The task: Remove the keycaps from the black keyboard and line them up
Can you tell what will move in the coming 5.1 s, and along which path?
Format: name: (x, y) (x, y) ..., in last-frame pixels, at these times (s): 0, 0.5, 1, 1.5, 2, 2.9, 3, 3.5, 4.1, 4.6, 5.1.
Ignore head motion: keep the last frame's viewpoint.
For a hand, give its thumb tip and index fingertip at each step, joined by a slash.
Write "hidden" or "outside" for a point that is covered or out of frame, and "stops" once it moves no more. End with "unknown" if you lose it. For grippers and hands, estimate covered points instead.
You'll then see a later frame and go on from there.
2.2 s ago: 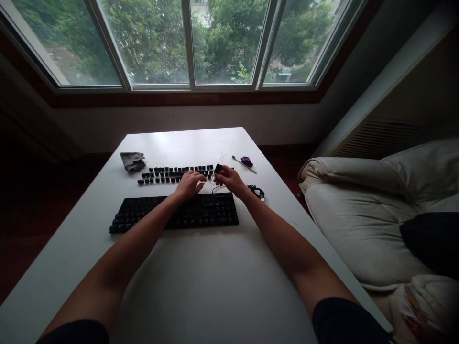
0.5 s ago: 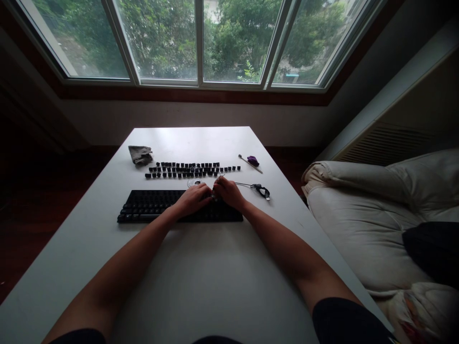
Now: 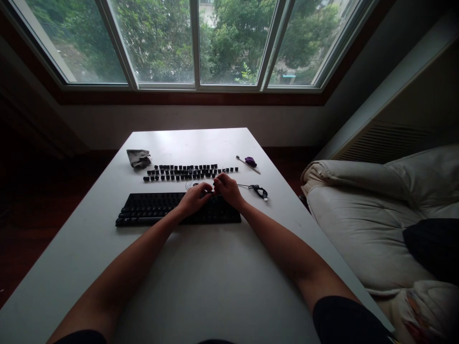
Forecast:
black wire keycap puller: (217, 181) (218, 179) (216, 179) (215, 180) (216, 182) (217, 181) (218, 182) (217, 180) (221, 177) (243, 163) (246, 161)
black keycap: hidden hidden hidden hidden hidden (206, 185) (206, 185) (206, 184) (202, 180) (213, 174) (219, 173)
left hand: (210, 195)/(212, 190) (210, 194)/(212, 192) (207, 191)/(209, 185) (208, 196)/(211, 192) (208, 197)/(211, 193) (206, 190)/(206, 183) (205, 189)/(207, 183) (204, 188)/(206, 183) (199, 185)/(202, 179) (214, 178)/(216, 174) (220, 176)/(220, 174)
right hand: (215, 179)/(217, 184) (218, 175)/(220, 181) (217, 176)/(219, 180) (214, 177)/(217, 181) (213, 177)/(216, 182) (219, 175)/(219, 181) (220, 175)/(219, 180) (219, 174)/(218, 181) (226, 168)/(223, 176) (248, 156)/(245, 161) (250, 154)/(247, 159)

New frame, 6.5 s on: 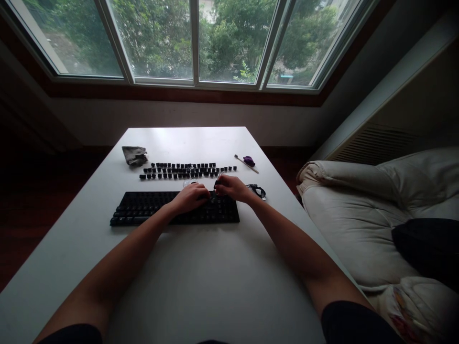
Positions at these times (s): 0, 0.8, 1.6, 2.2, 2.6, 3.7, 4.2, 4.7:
black wire keycap puller: (217, 182) (216, 194) (227, 184) (227, 183) (227, 183) (244, 174) (244, 174) (225, 183)
black keycap: hidden hidden (218, 191) (218, 190) (219, 188) (223, 170) stops
left hand: (207, 199)/(210, 199) (210, 204)/(211, 200) (213, 199)/(216, 194) (216, 197)/(220, 193) (216, 199)/(220, 195) (222, 174)/(224, 173) (221, 174)/(223, 172) (215, 183)/(216, 183)
right hand: (216, 189)/(217, 187) (216, 197)/(215, 196) (223, 185)/(225, 187) (223, 184)/(225, 186) (223, 184)/(224, 187) (242, 172)/(242, 176) (242, 172)/(242, 176) (223, 188)/(224, 187)

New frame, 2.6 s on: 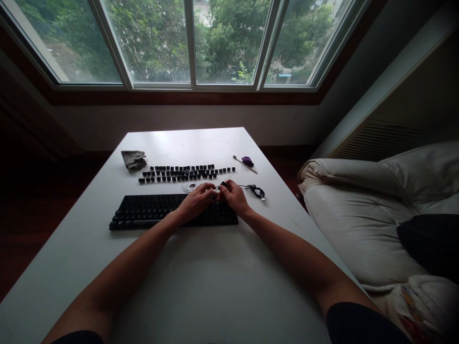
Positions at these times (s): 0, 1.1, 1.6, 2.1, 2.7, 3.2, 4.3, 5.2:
black wire keycap puller: (224, 184) (242, 175) (242, 175) (223, 185) (217, 196) (225, 190) (233, 180) (244, 176)
black keycap: (217, 190) (221, 172) (221, 172) (220, 173) stops
black keycap: hidden hidden hidden hidden hidden hidden (226, 189) (226, 172)
left hand: (214, 201)/(218, 197) (221, 176)/(223, 174) (219, 175)/(221, 174) (213, 184)/(214, 185) (211, 203)/(213, 201) (217, 204)/(218, 201) (223, 195)/(229, 193) (225, 174)/(226, 172)
right hand: (220, 186)/(222, 188) (240, 173)/(240, 177) (239, 174)/(240, 177) (221, 189)/(222, 188) (218, 201)/(218, 201) (223, 190)/(223, 193) (231, 180)/(231, 185) (243, 174)/(242, 179)

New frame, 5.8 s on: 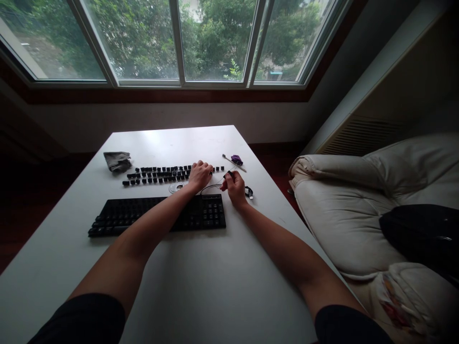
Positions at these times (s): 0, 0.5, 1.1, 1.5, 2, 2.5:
black wire keycap puller: (229, 175) (210, 187) (207, 195) (212, 189) (217, 182) (218, 181)
left hand: (211, 174)/(213, 172) (204, 185)/(204, 184) (203, 193)/(203, 193) (204, 203)/(206, 199) (209, 197)/(210, 193) (208, 197)/(212, 194)
right hand: (227, 173)/(227, 178) (208, 192)/(210, 192) (209, 203)/(209, 202) (209, 194)/(212, 193) (213, 185)/(216, 186) (213, 182)/(215, 185)

